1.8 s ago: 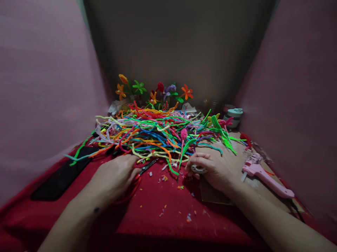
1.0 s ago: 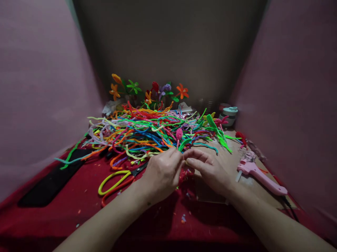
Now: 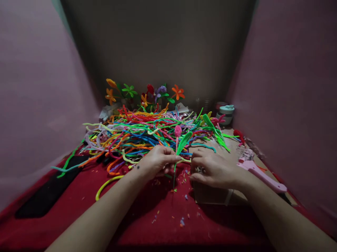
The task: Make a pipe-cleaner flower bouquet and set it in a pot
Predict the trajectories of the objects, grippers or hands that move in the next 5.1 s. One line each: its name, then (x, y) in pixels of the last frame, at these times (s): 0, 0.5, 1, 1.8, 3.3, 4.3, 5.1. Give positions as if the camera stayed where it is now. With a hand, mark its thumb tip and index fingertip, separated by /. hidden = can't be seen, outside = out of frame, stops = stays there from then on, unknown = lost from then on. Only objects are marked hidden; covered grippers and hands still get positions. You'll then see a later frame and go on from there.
pink pipe-cleaner bud with green leaf: (178, 143) (177, 137) (170, 137) (170, 139) (181, 141) (183, 128) (169, 145)
left hand: (182, 157)/(176, 164) (188, 150)/(180, 159) (183, 150)/(179, 156) (178, 149)/(170, 143) (177, 153)/(180, 151) (168, 140)/(167, 137) (176, 145)/(169, 152)
right hand: (192, 177)/(193, 174) (178, 174)/(179, 172) (184, 164)/(180, 172) (179, 168)/(182, 175) (181, 161)/(178, 167) (182, 139)/(179, 149) (173, 158)/(168, 161)

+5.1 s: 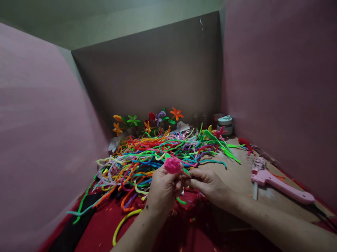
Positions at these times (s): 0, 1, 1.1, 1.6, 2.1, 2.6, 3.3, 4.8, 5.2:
pink pipe-cleaner bud with green leaf: (179, 169) (181, 164) (181, 164) (182, 164) (180, 167) (181, 166) (181, 164) (184, 162) (184, 161)
left hand: (185, 169)/(180, 176) (173, 161)/(169, 163) (174, 161)/(169, 164) (184, 167)/(184, 178) (190, 173)/(186, 182) (183, 167)/(179, 172) (178, 162)/(175, 167) (168, 159)/(169, 165) (170, 160)/(168, 163)
right hand: (185, 183)/(181, 186) (189, 177)/(196, 189) (189, 176)/(197, 189) (190, 177)/(192, 186) (189, 179)/(190, 188) (188, 178)/(192, 189) (188, 178)/(196, 192) (189, 175)/(198, 191) (189, 174)/(198, 190)

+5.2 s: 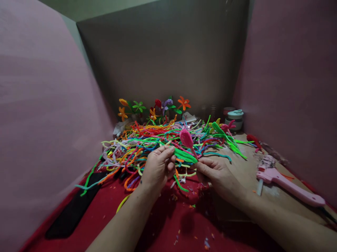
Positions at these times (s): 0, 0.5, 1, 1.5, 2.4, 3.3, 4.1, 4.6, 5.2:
pink pipe-cleaner bud with green leaf: (190, 150) (188, 151) (189, 150) (190, 150) (189, 151) (193, 150) (189, 156) (180, 174) (182, 173)
left hand: (176, 147)/(173, 150) (175, 146)/(173, 148) (177, 148)/(175, 148) (189, 159)/(189, 165) (171, 143)/(170, 157) (172, 147)/(172, 160) (179, 160)/(178, 171) (185, 190)/(184, 192) (190, 180)/(192, 189)
right hand: (195, 163)/(202, 179) (194, 165)/(202, 181) (195, 164)/(202, 180) (195, 162)/(202, 178) (195, 165)/(203, 181) (197, 166)/(203, 181) (194, 171)/(203, 185) (191, 185)/(194, 193) (192, 182)/(193, 191)

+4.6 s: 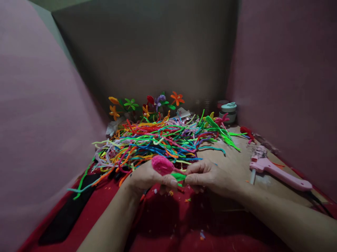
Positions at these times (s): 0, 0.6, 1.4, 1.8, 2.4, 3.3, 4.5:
pink pipe-cleaner bud with green leaf: (173, 171) (174, 169) (181, 147) (192, 134) (189, 127) (189, 134) (176, 128)
yellow and pink pipe-cleaner flower sprig: (215, 122) (215, 122) (215, 122) (215, 122) (215, 122) (218, 113) (192, 124)
left hand: (177, 186)/(177, 189) (182, 176)/(185, 185) (176, 155)/(180, 172) (178, 156)/(179, 159) (201, 153)/(197, 157) (201, 159)/(199, 166) (190, 150)/(191, 156)
right hand: (183, 180)/(187, 188) (184, 178)/(186, 187) (190, 162)/(189, 168) (194, 153)/(192, 155) (205, 135)/(200, 134) (225, 126)/(226, 127) (192, 147)/(191, 149)

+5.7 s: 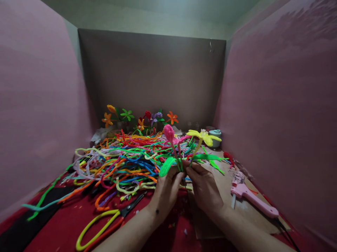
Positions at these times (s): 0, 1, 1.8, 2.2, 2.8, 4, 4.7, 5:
pink pipe-cleaner bud with green leaf: (173, 148) (184, 151) (187, 156) (182, 156) (178, 153) (184, 153) (186, 147) (180, 149)
yellow and pink pipe-cleaner flower sprig: (197, 147) (198, 152) (200, 154) (194, 153) (188, 151) (190, 153) (191, 149) (185, 150)
left hand: (185, 174)/(187, 174) (184, 177)/(186, 184) (178, 179)/(186, 177) (181, 178)/(186, 180) (181, 178)/(183, 186) (183, 177)/(187, 182) (185, 171)/(182, 170) (184, 170)/(181, 177)
right hand: (187, 169)/(184, 164) (185, 167)/(178, 169) (186, 170)/(180, 170) (184, 170)/(178, 172) (181, 176)/(179, 177) (182, 174)/(182, 177) (185, 170)/(185, 172) (183, 173)/(181, 178)

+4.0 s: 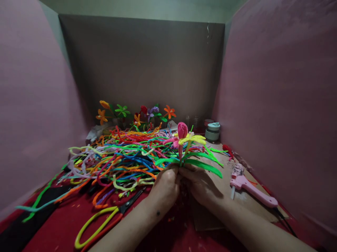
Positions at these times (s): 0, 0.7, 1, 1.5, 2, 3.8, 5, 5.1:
pink pipe-cleaner bud with green leaf: (181, 147) (183, 142) (177, 143) (183, 141) (179, 146) (183, 151) (189, 147) (188, 147)
yellow and pink pipe-cleaner flower sprig: (187, 147) (189, 143) (183, 145) (183, 142) (177, 149) (175, 184) (172, 188) (172, 188)
left hand: (181, 172)/(185, 176) (182, 166)/(180, 165) (182, 164)/(179, 172) (177, 160)/(178, 162) (175, 161)/(172, 160) (187, 163)/(185, 157) (182, 159)/(176, 168) (182, 159)/(176, 167)
right hand: (180, 169)/(180, 171) (183, 165)/(183, 167) (180, 168)/(179, 173) (181, 167)/(179, 168) (178, 173)/(178, 173) (186, 185)/(190, 187) (183, 175)/(183, 178) (183, 174)/(183, 177)

